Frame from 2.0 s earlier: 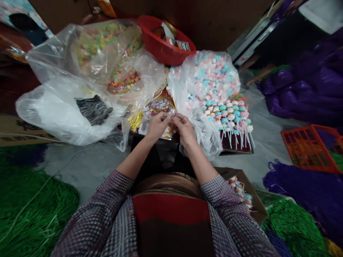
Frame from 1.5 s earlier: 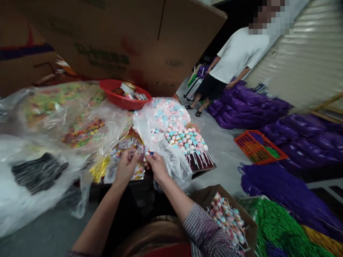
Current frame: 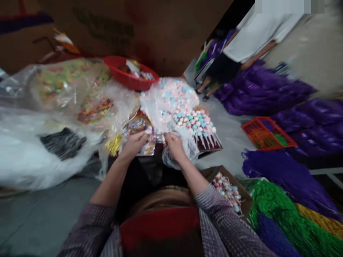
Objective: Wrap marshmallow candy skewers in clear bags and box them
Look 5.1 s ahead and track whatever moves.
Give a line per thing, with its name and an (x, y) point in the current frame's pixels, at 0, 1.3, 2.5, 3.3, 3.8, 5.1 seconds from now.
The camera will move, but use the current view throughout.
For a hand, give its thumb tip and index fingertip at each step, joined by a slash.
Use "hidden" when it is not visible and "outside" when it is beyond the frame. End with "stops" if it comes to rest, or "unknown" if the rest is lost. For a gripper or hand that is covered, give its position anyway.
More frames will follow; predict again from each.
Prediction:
clear printed candy bag: (154, 138) (155, 140) (147, 144) (153, 146) (159, 150) (144, 133)
marshmallow skewer with blue base: hidden (195, 121) (178, 131) (174, 147) (169, 151) (148, 137)
left hand: (148, 136)/(143, 144) (152, 140)/(149, 144) (142, 142)/(142, 143) (145, 144)/(145, 146) (152, 146)/(151, 148) (153, 142)/(155, 138)
right hand: (162, 134)/(165, 145) (197, 123)/(196, 130) (189, 145)/(187, 145) (194, 149)/(191, 149) (188, 154)/(186, 156) (161, 157)/(158, 162)

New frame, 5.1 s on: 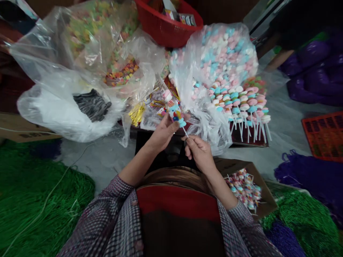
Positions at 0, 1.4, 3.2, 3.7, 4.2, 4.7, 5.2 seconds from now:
clear printed candy bag: (171, 104) (178, 115) (186, 125) (184, 120) (195, 120) (190, 121) (190, 120)
marshmallow skewer with blue base: (174, 110) (178, 115) (186, 125) (184, 120) (195, 120) (190, 121) (190, 120)
left hand: (180, 118)/(182, 113) (190, 131)/(185, 136) (188, 134)/(182, 140) unknown
right hand: (186, 137)/(180, 140) (186, 135)/(181, 124) (196, 117)/(187, 112) (191, 116)/(190, 103) (190, 115)/(187, 107) (184, 119)/(181, 110) (184, 118)/(188, 112)

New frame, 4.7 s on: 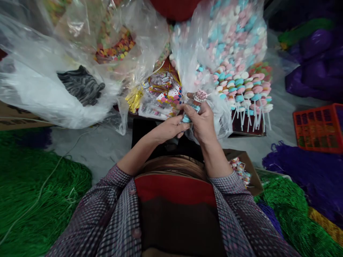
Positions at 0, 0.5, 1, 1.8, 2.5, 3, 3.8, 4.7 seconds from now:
clear printed candy bag: (193, 107) (193, 107) (176, 96) (133, 86) (142, 86) (144, 87) (159, 85) (180, 94)
marshmallow skewer with blue base: (193, 107) (193, 107) (176, 96) (134, 87) (142, 87) (144, 88) (159, 87) (180, 95)
gold twist tie: hidden hidden hidden hidden (163, 83) (168, 87) (160, 103) (171, 114)
left hand: (195, 127)/(187, 127) (187, 118)/(183, 120) (171, 111)/(166, 112) (141, 96)/(144, 106) (148, 97)/(150, 106) (149, 97)/(151, 106) (158, 99)/(157, 108) (169, 110)/(170, 119)
right hand: (188, 104)/(183, 95) (189, 104)/(192, 97) (170, 96)/(172, 90) (165, 83)/(165, 87) (163, 87)/(167, 87) (171, 89)/(170, 90) (162, 103)/(161, 108) (171, 108)/(174, 114)

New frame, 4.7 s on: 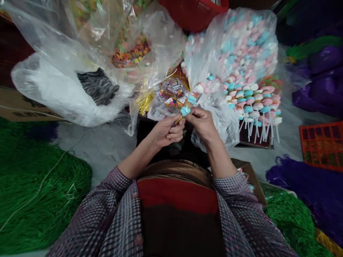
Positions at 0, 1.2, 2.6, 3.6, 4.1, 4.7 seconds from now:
clear printed candy bag: (191, 100) (179, 95) (239, 189) hidden hidden hidden
marshmallow skewer with blue base: (191, 101) (179, 96) (239, 189) hidden hidden hidden
gold twist tie: (181, 119) (183, 111) hidden hidden hidden hidden
clear printed candy bag: hidden hidden (171, 99) (191, 106) (193, 115) (192, 112)
left hand: (179, 114)/(180, 123) (159, 82)/(183, 111) (171, 94)/(166, 97) (192, 108)/(192, 100) (196, 115)/(183, 119) (192, 116)/(185, 121)
right hand: (181, 113)/(183, 119) (188, 108)/(185, 113) (243, 189)/(247, 192) (192, 107)/(194, 114) (198, 110)/(198, 114) (198, 114)/(195, 112)

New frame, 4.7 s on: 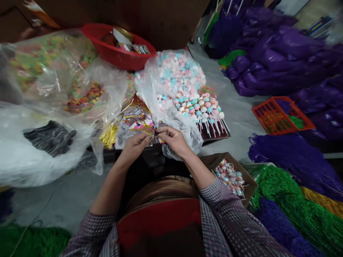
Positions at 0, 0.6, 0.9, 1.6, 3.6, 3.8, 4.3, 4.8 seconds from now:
clear printed candy bag: (153, 133) (158, 132) (156, 131) (147, 133) (144, 128) (150, 123) (162, 107) (162, 113)
marshmallow skewer with pink ends: hidden hidden hidden (206, 109) hidden (197, 90) (212, 89) (200, 95)
left hand: (153, 137)/(152, 142) (148, 134)/(150, 135) (149, 134)/(151, 135) (143, 130)/(142, 131) (138, 132)/(137, 134) (144, 126)/(145, 126) (163, 93)/(163, 96) (162, 105)/(163, 105)
right hand: (157, 134)/(155, 132) (172, 121)/(169, 123) (210, 110)/(211, 110) (210, 116)/(208, 117) unknown

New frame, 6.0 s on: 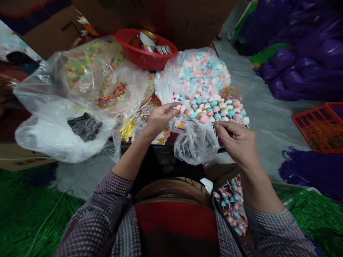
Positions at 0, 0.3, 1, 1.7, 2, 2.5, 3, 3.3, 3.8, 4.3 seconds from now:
clear printed candy bag: (177, 124) (178, 124) (178, 129) (171, 133) (171, 136) (174, 136) (170, 138) (175, 139) (171, 139) (167, 129)
marshmallow skewer with pink ends: (195, 114) (193, 116) (184, 119) (181, 119) (178, 118) (178, 116) (169, 122) (174, 120) (167, 125) (191, 132)
left hand: (179, 109)/(182, 105) (179, 111)/(182, 106) (177, 111)/(179, 107) (162, 111)/(167, 110) (156, 118)/(165, 120) (166, 127)/(167, 128) (169, 128)/(169, 130) (176, 138)/(176, 135) (169, 133)/(169, 137) (157, 127)/(161, 128)
right hand: (216, 126)/(209, 126) (213, 127)/(207, 127) (198, 134)/(193, 132) (188, 134)/(189, 137) (186, 133)/(189, 136) (184, 134)/(183, 137) (175, 137)/(176, 141) (179, 135)/(180, 138) (175, 136)/(176, 142) (202, 142)/(201, 142)

